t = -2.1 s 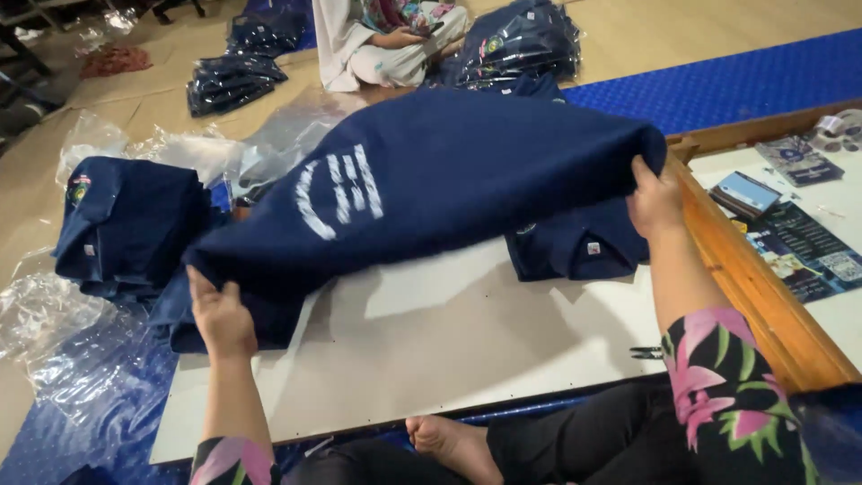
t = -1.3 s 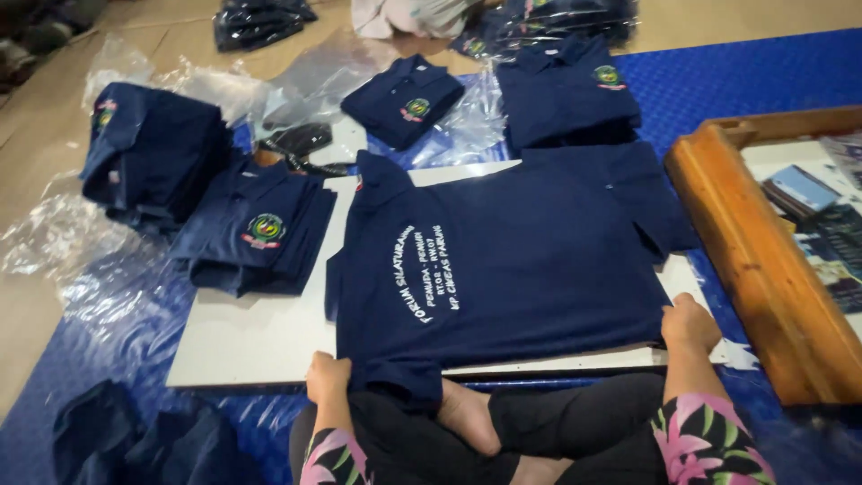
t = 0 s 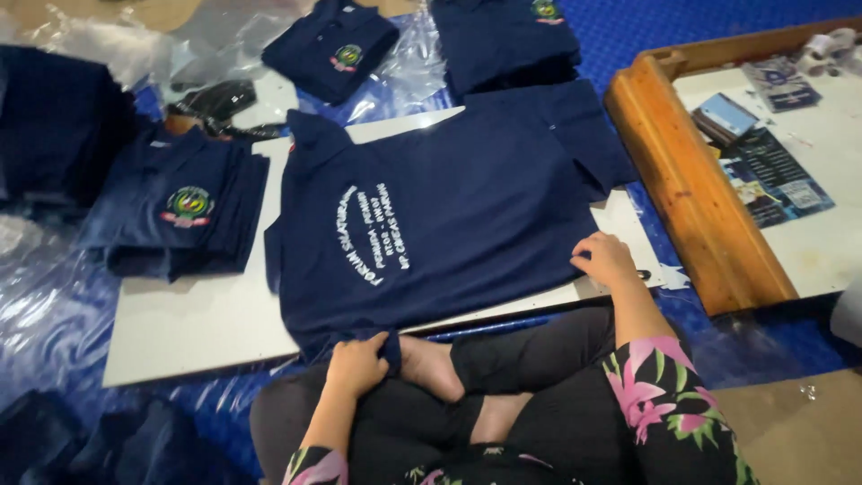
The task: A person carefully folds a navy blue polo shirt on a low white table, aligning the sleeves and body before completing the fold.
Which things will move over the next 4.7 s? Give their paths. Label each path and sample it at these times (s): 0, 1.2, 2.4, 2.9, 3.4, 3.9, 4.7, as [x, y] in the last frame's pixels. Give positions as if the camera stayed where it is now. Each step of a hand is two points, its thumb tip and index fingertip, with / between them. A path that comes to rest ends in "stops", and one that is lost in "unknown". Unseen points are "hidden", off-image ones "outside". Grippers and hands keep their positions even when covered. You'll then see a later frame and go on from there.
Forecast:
left hand: [383, 361]/[385, 331] [299, 291]/[312, 282] [289, 291]/[285, 309] [294, 306]/[286, 319] [407, 336]/[412, 317] [421, 333]/[409, 305] [289, 315]/[286, 327]
right hand: [575, 260]/[578, 258] [605, 236]/[598, 232] [581, 202]/[599, 210] [583, 220]/[599, 229] [547, 233]/[551, 227] [527, 268]/[523, 254] [535, 258]/[539, 258]

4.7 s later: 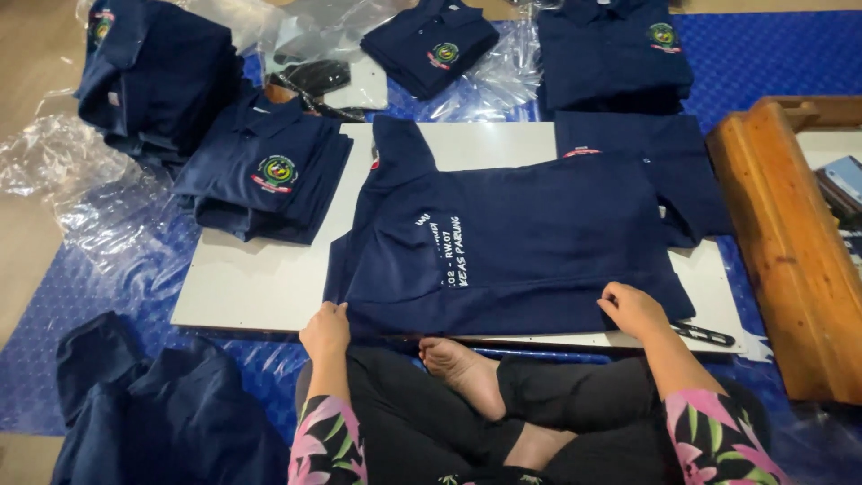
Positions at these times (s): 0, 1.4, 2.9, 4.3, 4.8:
left hand: [344, 304]/[337, 314] [350, 247]/[379, 262] [337, 314]/[323, 303] [396, 226]/[388, 209] [369, 216]/[351, 198]
right hand: [602, 302]/[605, 302] [398, 269]/[401, 267] [644, 302]/[642, 296] [604, 202]/[619, 179] [590, 189]/[597, 173]

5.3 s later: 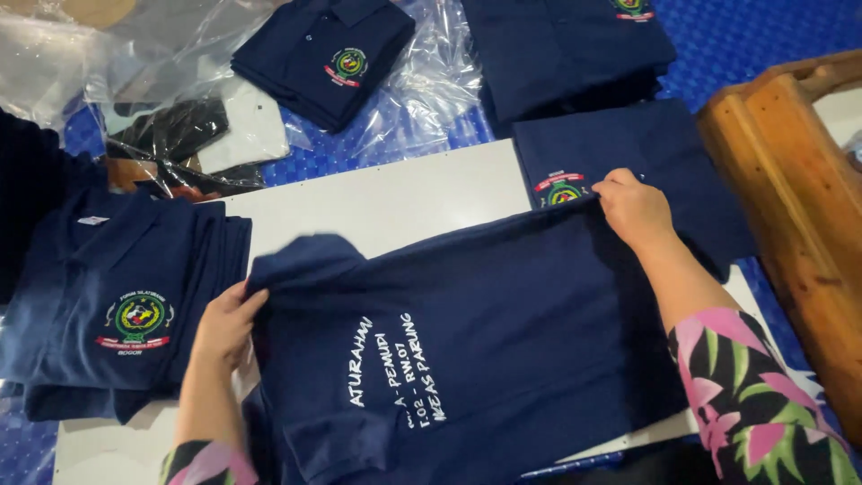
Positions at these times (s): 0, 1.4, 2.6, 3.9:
navy blue polo shirt: [465, 350] [493, 398] [484, 375] [473, 401]
left hand: [273, 292]/[270, 282] outside/[327, 480] [249, 346]/[251, 355] [287, 483]/[293, 472]
right hand: [603, 193]/[598, 192] [465, 340]/[462, 333] [602, 282]/[618, 252] [357, 465]/[350, 461]

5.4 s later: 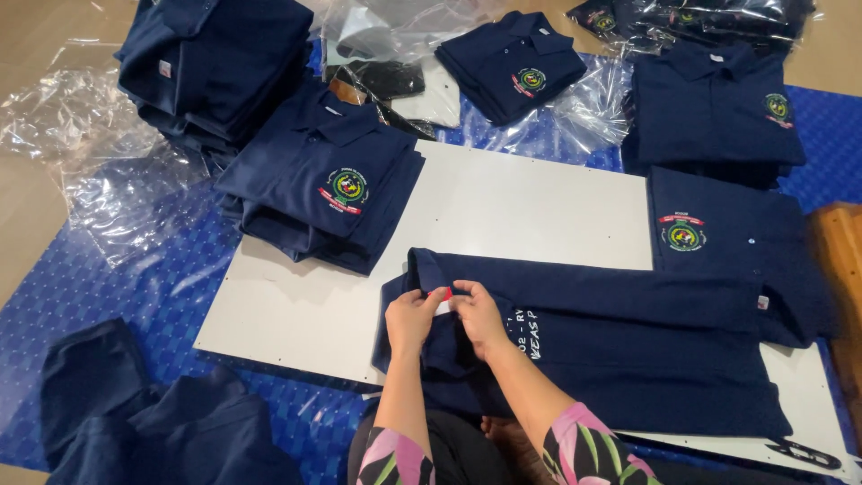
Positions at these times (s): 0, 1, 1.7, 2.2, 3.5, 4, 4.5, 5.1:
left hand: [446, 288]/[420, 294] [424, 304]/[411, 297] [411, 299]/[403, 296] [417, 295]/[403, 285] [458, 340]/[441, 301] unknown
right hand: [451, 305]/[454, 285] [475, 316]/[473, 312] [430, 305]/[421, 258] [463, 377]/[468, 326] [758, 337]/[759, 330] [745, 322]/[751, 321] [742, 311]/[751, 308] [772, 405]/[774, 388]

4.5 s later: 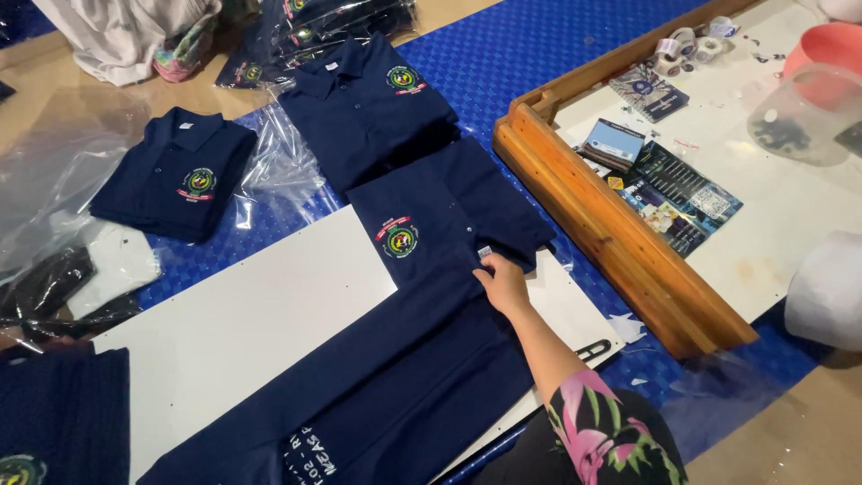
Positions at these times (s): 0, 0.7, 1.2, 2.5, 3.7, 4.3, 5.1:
navy blue polo shirt: [361, 397] [347, 409] [349, 418] [337, 418] [331, 432] [332, 474] outside
right hand: [473, 271]/[480, 262] [524, 349]/[524, 326] [505, 347]/[509, 319] [529, 278]/[571, 236] [494, 394]/[482, 371] [484, 366]/[477, 297] [278, 356]/[272, 355]

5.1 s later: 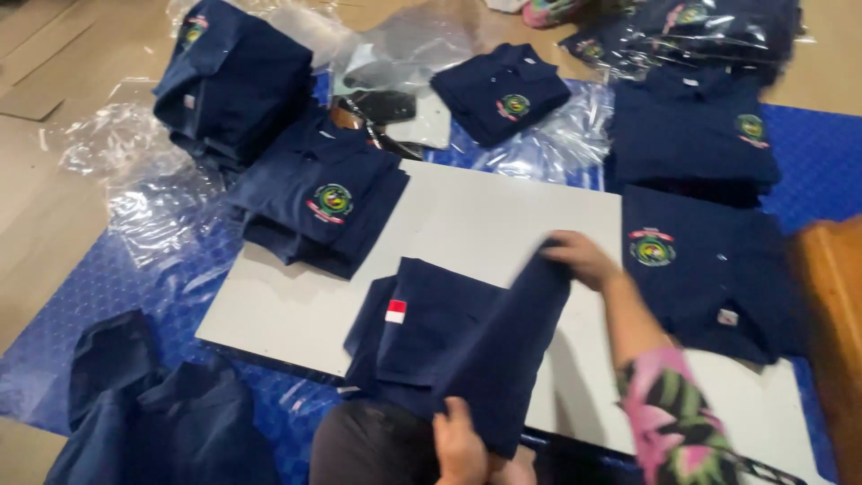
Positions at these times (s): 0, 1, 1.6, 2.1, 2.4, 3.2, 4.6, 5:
navy blue polo shirt: [465, 344] [546, 378] [526, 353] [533, 347] [563, 267] [524, 316] [523, 330] [525, 333]
left hand: [449, 397]/[458, 401] [477, 343]/[476, 346] [462, 304]/[453, 299] [480, 293]/[464, 293] [478, 265]/[473, 256] [447, 368]/[439, 354] [436, 385]/[440, 378] [444, 363]/[441, 373]
right hand: [543, 256]/[537, 253] [615, 350]/[609, 344] [584, 292]/[588, 291] [575, 295]/[588, 290] [634, 272]/[659, 255] [597, 382]/[599, 368] [603, 397]/[602, 394] [602, 376]/[601, 386]

